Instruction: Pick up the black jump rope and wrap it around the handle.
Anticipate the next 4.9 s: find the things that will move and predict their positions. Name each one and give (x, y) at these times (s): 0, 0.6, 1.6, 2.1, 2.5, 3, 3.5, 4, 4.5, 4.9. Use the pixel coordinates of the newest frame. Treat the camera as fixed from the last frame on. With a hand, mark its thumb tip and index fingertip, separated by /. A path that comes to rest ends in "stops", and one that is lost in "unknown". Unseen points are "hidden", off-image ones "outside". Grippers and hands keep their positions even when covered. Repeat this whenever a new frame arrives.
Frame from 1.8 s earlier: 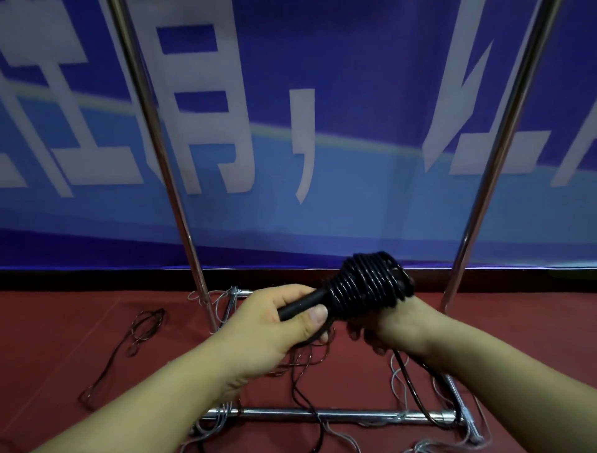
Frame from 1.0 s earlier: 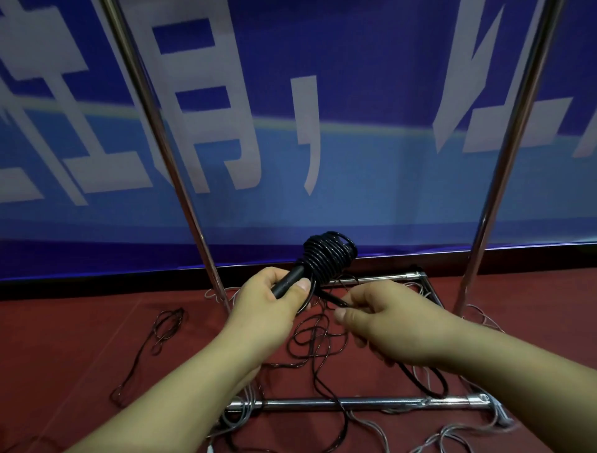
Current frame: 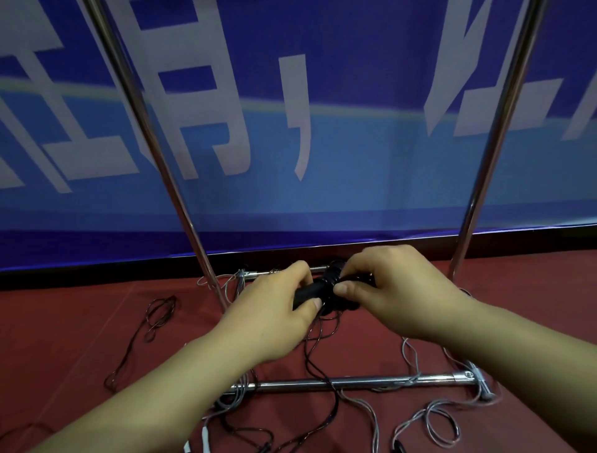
black jump rope: (332, 288) (353, 338) (316, 200) (283, 221) (300, 241) (330, 308) (333, 302) (301, 293) (317, 289) (319, 294)
left hand: (322, 297)/(309, 295) (338, 335)/(331, 333) (284, 218)/(296, 236) (260, 229)/(263, 244) (278, 248)/(273, 261) (309, 295)/(306, 294) (304, 255)/(311, 263) (297, 224)/(321, 229) (318, 236)/(327, 264) (318, 239)/(324, 273)
right hand: (334, 283)/(341, 286) (341, 313)/(345, 295) (301, 251)/(326, 280) (287, 276)/(284, 294) (288, 287)/(299, 288) (302, 285)/(320, 281) (311, 247)/(329, 260) (305, 232)/(334, 251) (329, 231)/(329, 241) (333, 211)/(347, 226)

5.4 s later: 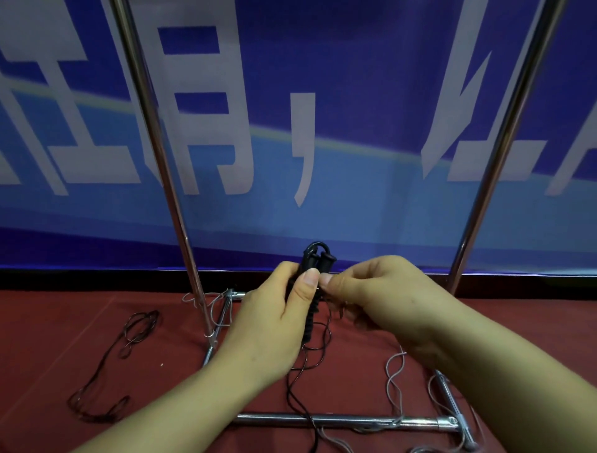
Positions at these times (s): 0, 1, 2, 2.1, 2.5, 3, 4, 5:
black jump rope: (311, 313) (312, 329) (302, 320) (302, 319) (310, 315) (316, 320) (322, 329) (300, 306)
left hand: (314, 271)/(321, 288) (321, 278)/(322, 301) (302, 269)/(307, 272) (301, 271)/(304, 273) (315, 271)/(326, 270) (320, 280)/(335, 284) (319, 279)/(331, 293) (334, 300)/(292, 299)
right hand: (313, 275)/(329, 307) (322, 265)/(325, 263) (314, 270)/(325, 265) (315, 271)/(325, 264) (329, 254)/(332, 240) (334, 262)/(320, 261) (327, 256)/(326, 264) (336, 283)/(335, 288)

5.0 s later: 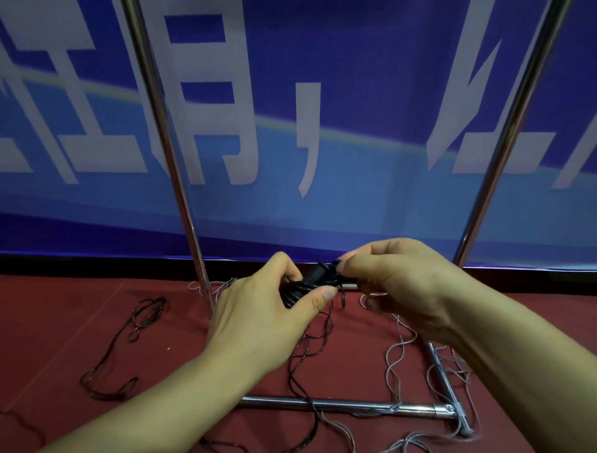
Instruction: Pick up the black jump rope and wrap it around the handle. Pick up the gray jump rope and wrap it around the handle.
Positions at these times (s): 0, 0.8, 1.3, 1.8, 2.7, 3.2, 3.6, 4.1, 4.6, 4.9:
black jump rope: (300, 290) (306, 281) (310, 273) (272, 178) outside outside outside outside stops
left hand: (333, 284)/(293, 283) (333, 278)/(317, 288) (336, 257)/(321, 281) (283, 125)/(274, 133) outside outside outside (202, 118)/(198, 119) (301, 351)/(294, 381) (331, 427)/outside
right hand: (336, 269)/(335, 274) (352, 240)/(350, 245) (366, 219)/(362, 222) (311, 84)/(300, 87) outside outside unknown

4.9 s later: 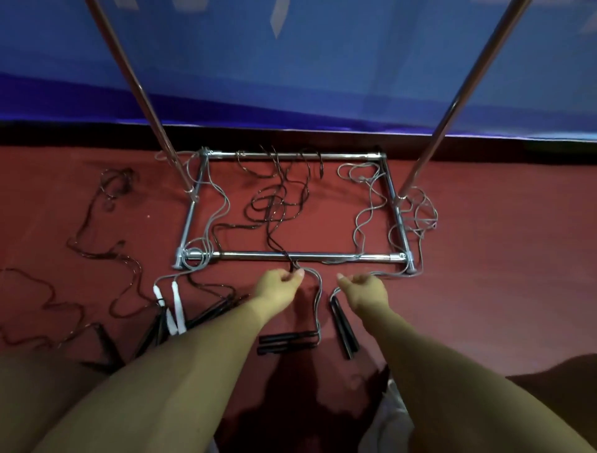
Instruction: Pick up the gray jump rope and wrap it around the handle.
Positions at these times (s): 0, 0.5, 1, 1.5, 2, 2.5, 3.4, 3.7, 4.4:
gray jump rope with black handles: (342, 322) (342, 322) (337, 321) (331, 314) (323, 250) (255, 170) (278, 194) (265, 189) (180, 145)
left hand: (302, 271)/(290, 293) (310, 308)/(302, 328) (312, 309)/(302, 323) (335, 291)/(333, 293) (340, 219)/(340, 226) (274, 115)/(277, 129) (307, 135)/(318, 143) (287, 124)/(294, 138) (161, 68)/(174, 79)
right hand: (337, 275)/(344, 287) (334, 328)/(347, 331) (333, 333)/(343, 333) (329, 323)/(327, 329) (369, 227)/(382, 202) (325, 145)/(339, 165) (331, 62)/(315, 72) (320, 87)/(295, 102) (320, 224)/(319, 193)

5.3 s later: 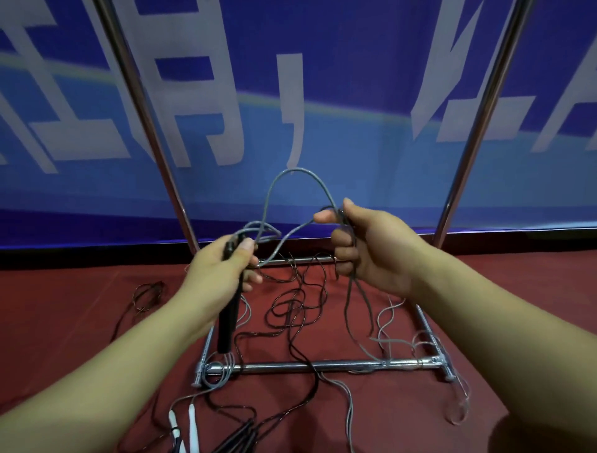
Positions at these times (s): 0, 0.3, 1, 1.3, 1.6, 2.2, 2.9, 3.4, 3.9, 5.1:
gray jump rope with black handles: (233, 285) (244, 290) (265, 304) (262, 317) (276, 303) (303, 258) (264, 241) (265, 242) (240, 237) (309, 278)
left hand: (248, 240)/(255, 247) (257, 240)/(266, 243) (286, 244)/(298, 248) (296, 260)/(305, 270) (310, 279)/(306, 286) (284, 241)/(322, 282) (274, 233)/(298, 244) (284, 251)/(293, 245) (255, 249)/(261, 248) (305, 292)/(295, 304)
right hand: (342, 202)/(318, 221) (351, 225)/(342, 270) (316, 216)/(300, 254) (318, 221)/(311, 266) (308, 240)/(316, 259) (318, 233)/(313, 238) (303, 265)/(293, 255) (301, 268)/(289, 258) (333, 258)/(357, 281) (339, 245)/(351, 270)

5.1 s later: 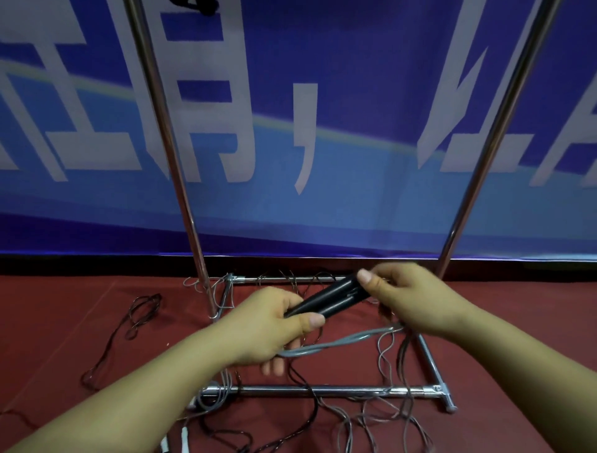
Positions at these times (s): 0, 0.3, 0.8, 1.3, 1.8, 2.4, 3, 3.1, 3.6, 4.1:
gray jump rope with black handles: (325, 303) (289, 302) (297, 310) (316, 316) (324, 325) (295, 283) (306, 319) (302, 308) (294, 305) (297, 305)
left hand: (320, 317)/(310, 328) (287, 311)/(284, 327) (287, 321)/(283, 333) (313, 321)/(299, 348) (323, 333)/(325, 348) (289, 280)/(297, 308) (303, 329)/(306, 342) (297, 323)/(306, 329) (289, 316)/(291, 328) (302, 314)/(302, 327)
right hand: (356, 272)/(365, 296) (368, 322)/(392, 331) (366, 294)/(392, 307) (378, 268)/(387, 273) (371, 276)/(381, 284) (352, 314)/(345, 311) (384, 260)/(375, 254) (387, 252)/(378, 244) stops

